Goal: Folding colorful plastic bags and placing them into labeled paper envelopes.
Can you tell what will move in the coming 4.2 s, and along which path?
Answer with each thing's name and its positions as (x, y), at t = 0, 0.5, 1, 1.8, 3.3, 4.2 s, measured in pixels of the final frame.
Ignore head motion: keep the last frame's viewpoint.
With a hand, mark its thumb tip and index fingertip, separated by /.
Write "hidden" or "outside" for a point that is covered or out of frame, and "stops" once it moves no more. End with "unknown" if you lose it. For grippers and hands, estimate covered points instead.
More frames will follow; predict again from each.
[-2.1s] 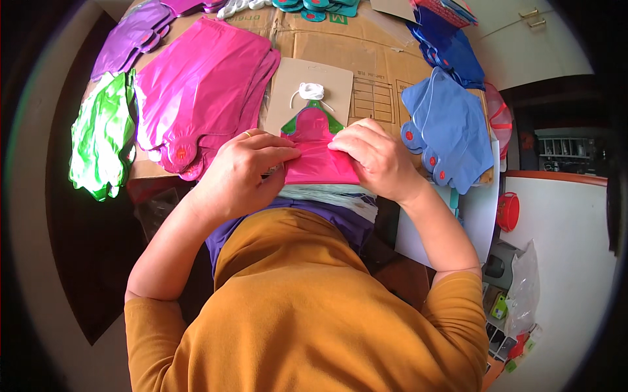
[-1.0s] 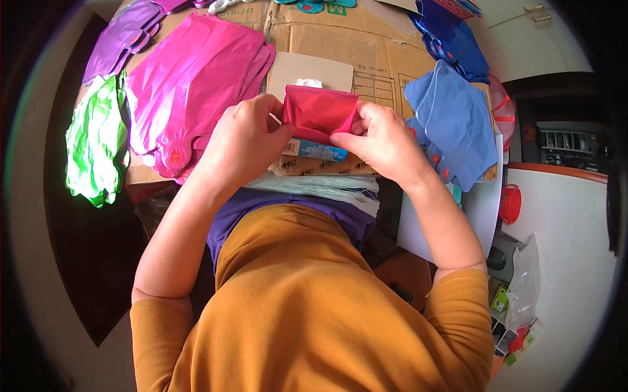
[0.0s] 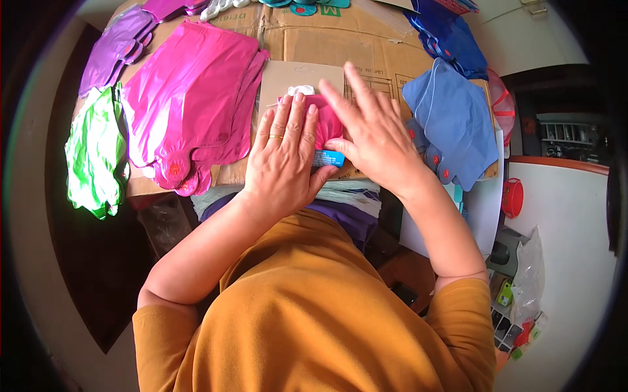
folded pink foil balloon: (320, 120) (317, 119) (292, 147) (285, 150) (299, 161) (299, 167)
brown backing card with blue barcode flap: (306, 98) (306, 98) (290, 131) (283, 145) (295, 150) (296, 152)
small coil of white ribbon: (301, 91) (301, 91) (294, 106) (292, 120) (297, 128) hidden
left hand: (332, 167)/(313, 107) (318, 183)/(318, 120) (287, 179)/(302, 182) (283, 174)/(294, 180) (291, 188)/(301, 190) (291, 190)/(303, 188)
right hand: (336, 141)/(329, 84) (332, 142)/(324, 100) (313, 165)/(296, 121) (306, 167)/(279, 140) (304, 130)/(288, 119) (297, 158)/(295, 157)

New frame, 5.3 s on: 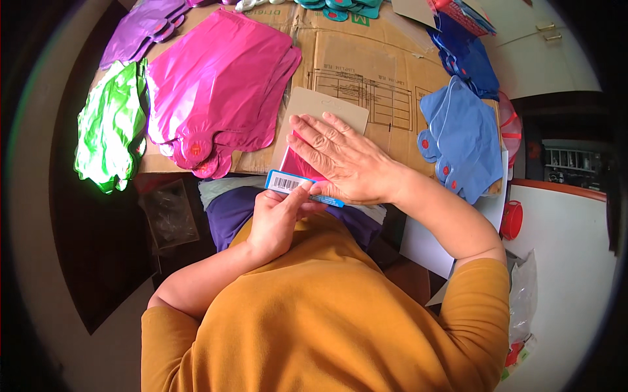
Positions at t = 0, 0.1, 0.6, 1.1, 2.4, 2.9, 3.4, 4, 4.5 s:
folded pink foil balloon: (306, 160) (307, 158) (318, 159) (318, 159) (324, 167) (325, 164) (318, 188) (327, 173) (315, 173)
brown backing card with blue barcode flap: (319, 145) (319, 144) (318, 143) (320, 144) (325, 154) (327, 148) (329, 155) stops
left hand: (304, 182)/(317, 185) (305, 183)/(316, 187) (310, 183)/(318, 186) (309, 183)/(319, 187) (316, 190)/(326, 194) (316, 187)/(326, 188) (314, 200)/(320, 196) (316, 194)/(326, 198) (314, 188)/(324, 193)
right hand: (311, 188)/(292, 138) (311, 182)/(292, 135) (323, 154)/(321, 146) (328, 156)/(328, 149) (369, 196)/(385, 168) (347, 156)/(343, 129) (346, 192)/(346, 184) (334, 172)/(348, 154) (317, 201)/(298, 149)

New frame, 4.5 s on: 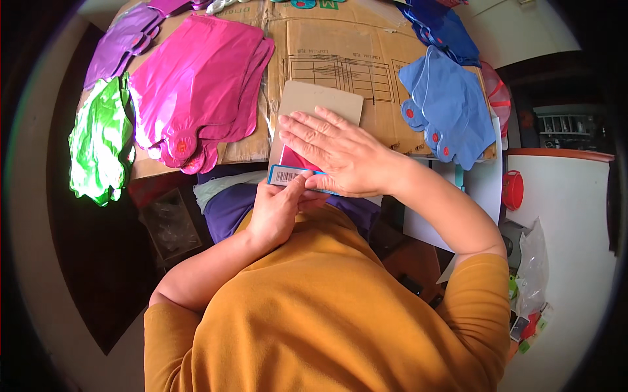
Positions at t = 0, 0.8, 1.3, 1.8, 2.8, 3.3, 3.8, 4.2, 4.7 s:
folded pink foil balloon: (302, 157) (331, 164) (381, 198) (365, 158) (343, 157) (342, 146) (337, 177) (328, 166) (330, 161)
brown backing card with blue barcode flap: (315, 135) (336, 142) (366, 186) (355, 147) (337, 147) (335, 136) (330, 165) (322, 157) (323, 154)
clear plastic sleeve with printed warning: hidden hidden hidden (310, 113) (339, 101) (330, 96) (325, 121) (313, 119) (315, 116)
left hand: (304, 172)/(315, 176) (323, 188)/(332, 190) (313, 95)/(314, 85) (305, 105)/(299, 103) (325, 139)/(334, 124) (307, 150)/(316, 142) (315, 181)/(326, 173) (310, 173)/(320, 166) (283, 165)/(315, 159)
right hand: (308, 184)/(281, 134) (339, 183)/(330, 180) (399, 207)/(392, 206) (382, 165)/(381, 170) (348, 171)/(344, 172) (354, 158)/(353, 160) (350, 190)/(345, 185) (344, 178)/(366, 156) (350, 196)/(346, 184)

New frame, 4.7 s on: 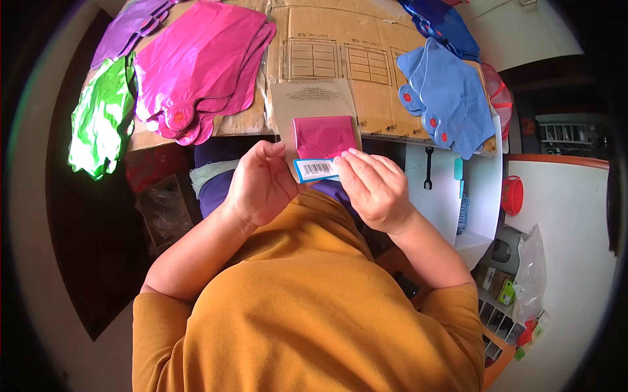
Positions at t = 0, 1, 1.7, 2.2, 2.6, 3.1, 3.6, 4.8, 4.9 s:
folded pink foil balloon: (325, 137) (315, 116) (320, 122) (321, 112) (336, 113) (345, 117) (323, 117) (335, 110) (334, 112)
brown backing card with blue barcode flap: (318, 129) (311, 106) (321, 112) (321, 105) (332, 105) (341, 106) (326, 107) stops
clear plastic sleeve with printed warning: (312, 92) (308, 85) (321, 110) (321, 109) (331, 108) (340, 110) (326, 111) stops
left hand: (277, 140)/(310, 135) (292, 146)/(303, 143) (290, 145)/(298, 150) (298, 151)/(303, 153) (340, 122)/(336, 84) (361, 111)/(364, 63) (328, 50)/(324, 40) (324, 81)/(338, 80) (327, 85)/(339, 86)
right hand: (344, 173)/(340, 160) (334, 157)/(332, 138) (344, 146)/(341, 166) (342, 145)/(336, 156) (342, 148)/(335, 153) (342, 154)/(336, 153) (340, 156)/(330, 155) (343, 149)/(336, 150) (343, 150)/(334, 150)

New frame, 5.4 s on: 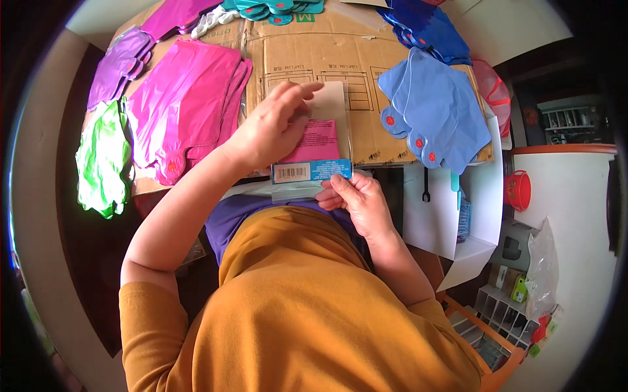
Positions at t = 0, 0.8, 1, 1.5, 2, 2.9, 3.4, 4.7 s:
folded pink foil balloon: (314, 141) (325, 142) (326, 136) (309, 126) stops
brown backing card with blue barcode flap: (312, 131) (305, 125) (308, 125) (303, 117) stops
clear plastic sleeve with printed warning: (312, 135) (306, 128) (308, 128) (305, 121) stops
left hand: (299, 116)/(321, 92) (328, 167)/(330, 124) (331, 177)/(336, 126) (315, 167)/(316, 145) (304, 164)/(306, 152) (308, 170)/(315, 154) (305, 165)/(316, 148) (300, 158)/(317, 146)
right hand: (336, 174)/(324, 183) (337, 172)/(328, 183) (336, 171)/(329, 181) (379, 32)/(384, 35) (386, 62)/(391, 58) (351, 182)/(350, 170) (367, 162)/(371, 159) (359, 164)/(364, 161)

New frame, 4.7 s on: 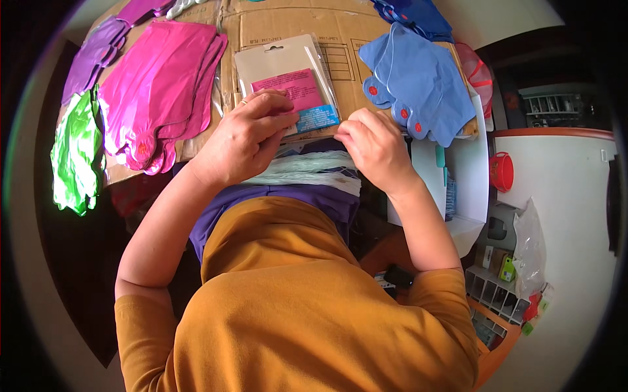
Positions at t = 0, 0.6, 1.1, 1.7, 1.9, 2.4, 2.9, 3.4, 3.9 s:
folded pink foil balloon: (289, 92) (288, 97) (285, 98) (268, 112) (301, 137) (498, 172) hidden hidden hidden
brown backing card with blue barcode flap: (285, 84) (284, 89) (281, 91) (265, 102) (297, 126) (501, 173) (434, 156) hidden hidden
clear plastic sleeve with printed warning: (286, 88) (286, 94) (281, 92) (265, 103) (297, 127) (501, 173) (434, 156) hidden hidden
thin adhesive liner strip: (319, 137) (364, 196) hidden hidden hidden hidden hidden hidden hidden
left hand: (277, 130)/(296, 116) (277, 141)/(287, 121) (258, 142)/(256, 133) (252, 159)/(268, 144) (271, 184)/(287, 174) (277, 172)/(287, 169) (277, 174)/(289, 165) (293, 158)/(308, 147) (292, 158)/(307, 148)
right hand: (342, 135)/(346, 131) (382, 184)/(391, 187) (319, 138)/(331, 125) (332, 117)/(351, 133) (331, 155)/(329, 175) (487, 180)/(483, 180) (437, 161)/(442, 160) (421, 154)/(429, 153) (427, 169)/(435, 167)

